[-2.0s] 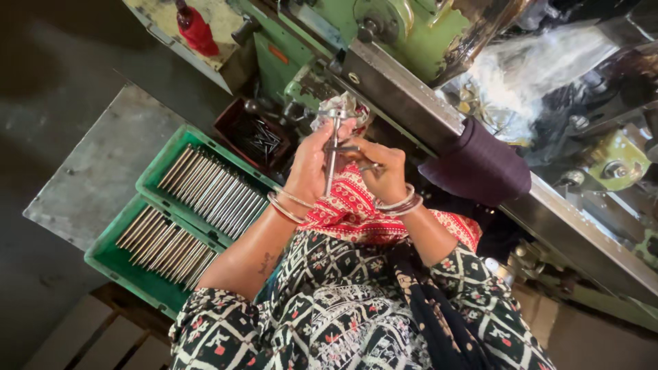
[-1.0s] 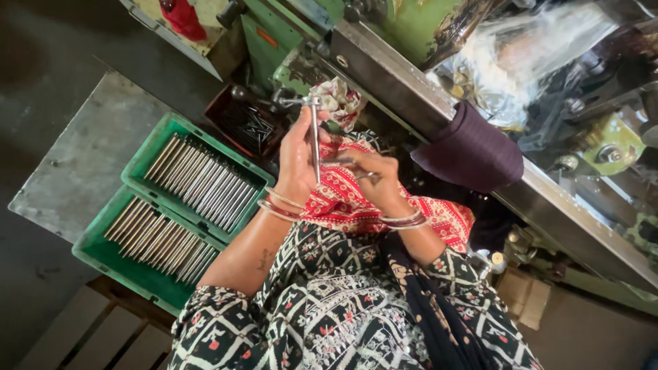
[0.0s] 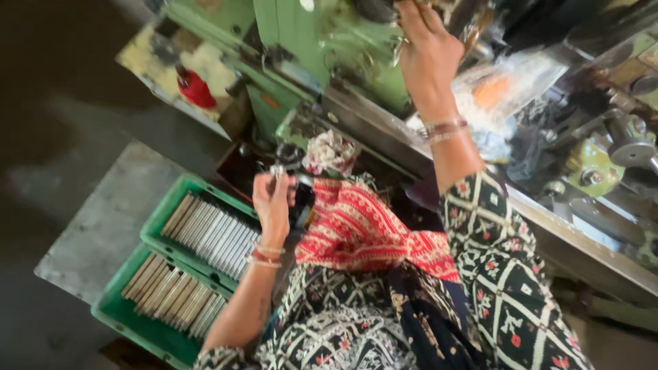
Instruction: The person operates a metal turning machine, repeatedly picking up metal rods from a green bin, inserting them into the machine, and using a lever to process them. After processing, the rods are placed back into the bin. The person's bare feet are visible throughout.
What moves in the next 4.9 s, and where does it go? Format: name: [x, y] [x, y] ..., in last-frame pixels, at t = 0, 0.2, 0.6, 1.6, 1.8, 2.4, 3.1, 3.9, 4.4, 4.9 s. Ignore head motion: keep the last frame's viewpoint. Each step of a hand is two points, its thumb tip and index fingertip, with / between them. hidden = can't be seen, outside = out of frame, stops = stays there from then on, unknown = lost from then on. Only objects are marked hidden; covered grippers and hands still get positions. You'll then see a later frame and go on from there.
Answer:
steel rod: [276, 183] [260, 197] [295, 203] [317, 203] [312, 217] [173, 276] hidden hidden hidden hidden
steel rod: hidden hidden hidden hidden hidden hidden [195, 304] [304, 200] [355, 225] [423, 224]
metal drive dog clamp: [278, 171] [260, 187] [299, 193] [316, 195] [339, 178] [353, 183] [359, 189] [353, 189] [365, 189] [421, 223]
left hand: [283, 177]/[280, 179] [274, 189]/[260, 186] [306, 197]/[289, 181] [327, 194]/[315, 189] [311, 212]/[306, 207] [186, 271]/[184, 261] [218, 309]/[212, 294] [304, 210]/[304, 192] [365, 203]/[367, 185] [432, 228]/[421, 220]
right hand: [405, 32]/[401, 8] [371, 83]/[370, 63] [321, 188]/[319, 191] [335, 191]/[331, 192] [353, 184]/[350, 188] [364, 191]/[361, 196] [370, 198]/[366, 203] [363, 198]/[365, 203] [391, 196]/[383, 200] [424, 224]/[420, 249]

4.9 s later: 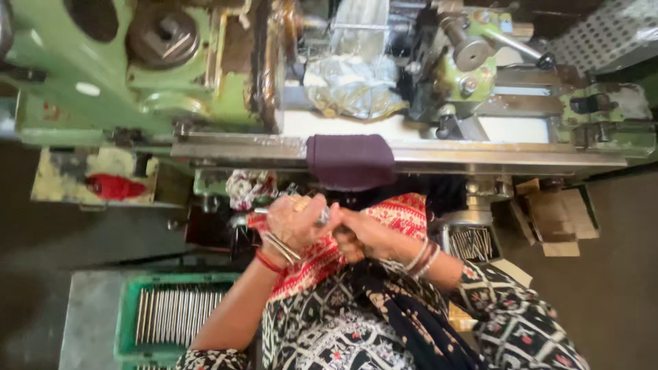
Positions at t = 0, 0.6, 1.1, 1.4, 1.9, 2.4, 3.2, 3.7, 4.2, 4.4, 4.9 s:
steel rod: [322, 217] [342, 124] [357, 58] [364, 25] [361, 35] [363, 26] [362, 24] [362, 24] hidden hidden hidden
steel rod: [344, 26] [344, 26] [344, 26] [376, 19] [373, 30] [370, 41] [248, 136] [158, 206] [208, 261] [202, 267] [208, 267]
metal drive dog clamp: [323, 215] [338, 99] [349, 19] [339, 11] [336, 25] [334, 24] [330, 22] [330, 22] hidden hidden hidden
metal drive dog clamp: hidden [340, 17] [340, 17] hidden hidden hidden hidden hidden [218, 240] [215, 246] [217, 251]
slim metal key tool: hidden [488, 121] [534, 58] [536, 58] [542, 52] hidden hidden [452, 199] hidden hidden hidden
left hand: [336, 213]/[322, 212] [391, 78]/[377, 81] [357, 5]/[359, 20] outside [338, 10]/[344, 17] [334, 4]/[347, 6] [405, 40]/[386, 26] [163, 192]/[161, 194] [218, 253]/[204, 247] [217, 253]/[199, 250] [229, 252]/[212, 248]
right hand: [339, 208]/[346, 233] [481, 120]/[483, 125] [541, 42]/[542, 45] [537, 48]/[537, 53] [544, 38]/[544, 42] [529, 65]/[530, 63] [500, 169]/[517, 158] [448, 205]/[448, 200] [232, 232]/[236, 238] [229, 232]/[234, 237] [245, 235]/[245, 240]

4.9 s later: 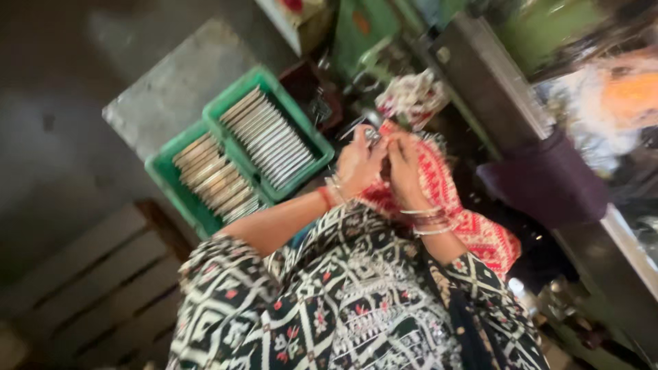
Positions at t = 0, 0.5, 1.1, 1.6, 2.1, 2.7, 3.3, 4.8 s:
steel rod: [370, 141] [267, 125] hidden hidden hidden hidden hidden hidden
steel rod: hidden hidden hidden [231, 181] [349, 120] [402, 162] [425, 154] hidden
metal drive dog clamp: [374, 135] [413, 138] [415, 135] [397, 134] [405, 119] [420, 124] [422, 147] outside
left hand: [385, 145]/[374, 128] [272, 123]/[280, 114] [240, 190]/[234, 170] [245, 179]/[239, 167] [353, 116]/[354, 113] [430, 140]/[433, 124] [440, 166]/[445, 145] outside
right hand: [391, 143]/[386, 146] [420, 148]/[418, 152] [421, 147]/[420, 149] [410, 145]/[410, 148] [421, 133]/[416, 140] [436, 143]/[431, 149] [443, 152]/[437, 163] outside

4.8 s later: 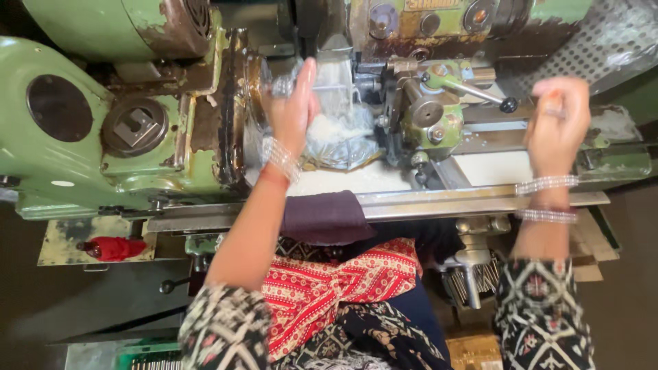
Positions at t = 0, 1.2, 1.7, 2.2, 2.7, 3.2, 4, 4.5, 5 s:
steel rod: [327, 87] [327, 87] [327, 87] [327, 87] [327, 87] [330, 82] [330, 96] [337, 96] [281, 178]
steel rod: hidden [344, 99] [346, 100] [348, 97] [346, 97] [339, 90] [332, 89] [332, 88] [323, 87]
metal drive dog clamp: [283, 87] [315, 82] [313, 81] [313, 80] [313, 80] [309, 80] [303, 89] [302, 90] [298, 89]
left hand: [311, 84]/[314, 95] [317, 71]/[320, 81] [315, 72]/[320, 79] [316, 67]/[322, 75] [317, 69]/[320, 73] [314, 64]/[321, 69] [301, 70]/[313, 70] [298, 73]/[310, 72] [340, 72]/[336, 79]
right hand: [538, 104]/[536, 99] [500, 103]/[500, 99] [501, 105]/[501, 99] [502, 98]/[502, 93] [501, 100]/[501, 92] [495, 100]/[497, 99] [500, 96]/[500, 94] [497, 110]/[495, 97] [626, 196]/[639, 181]

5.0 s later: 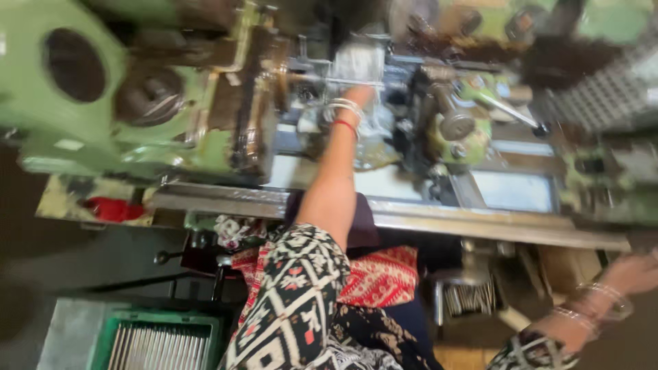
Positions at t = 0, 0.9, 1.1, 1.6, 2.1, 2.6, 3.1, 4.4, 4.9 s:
steel rod: [301, 165] [177, 303] [183, 315] [194, 326] [216, 311] outside hidden hidden hidden
steel rod: hidden hidden hidden hidden hidden hidden outside [222, 303] [199, 320]
metal drive dog clamp: hidden [182, 290] [193, 293] [210, 313] [236, 260] [246, 253] [246, 249] [219, 262] [217, 299]
left hand: [368, 69]/[363, 75] [188, 290]/[174, 288] [190, 309]/[173, 303] [201, 326]/[187, 313] [219, 314]/[209, 305] [122, 364]/[117, 347] outside [216, 275]/[216, 266] [210, 311]/[197, 314]
right hand: [646, 245]/outside [278, 269]/[280, 265] [209, 286]/[211, 293] [207, 309]/[210, 322] [246, 266]/[246, 270] [253, 263]/[257, 267] [246, 258]/[250, 264] [231, 258]/[234, 269] [236, 294]/[244, 315]

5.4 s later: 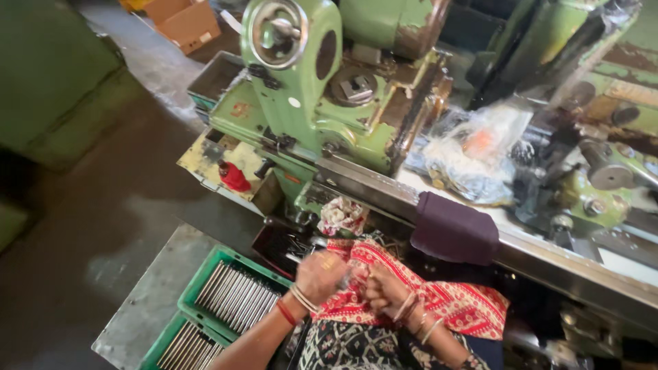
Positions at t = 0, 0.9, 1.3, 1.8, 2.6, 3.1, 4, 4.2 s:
steel rod: [342, 282] [321, 238] [395, 225] [510, 149] stops
metal drive dog clamp: [343, 281] [321, 238] [395, 225] [441, 175] [488, 123] stops
slim metal key tool: hidden [590, 299] outside hidden hidden hidden hidden hidden
tailstock lever with black knob: [640, 177] [640, 177] [640, 177] outside stops
left hand: [353, 267]/[335, 271] [342, 227]/[329, 237] [416, 213]/[399, 217] [524, 108]/[521, 116] [499, 115]/[497, 125] stops
right hand: [371, 266]/[368, 278] [584, 295]/[572, 296] [649, 301]/[642, 301] outside outside outside outside outside

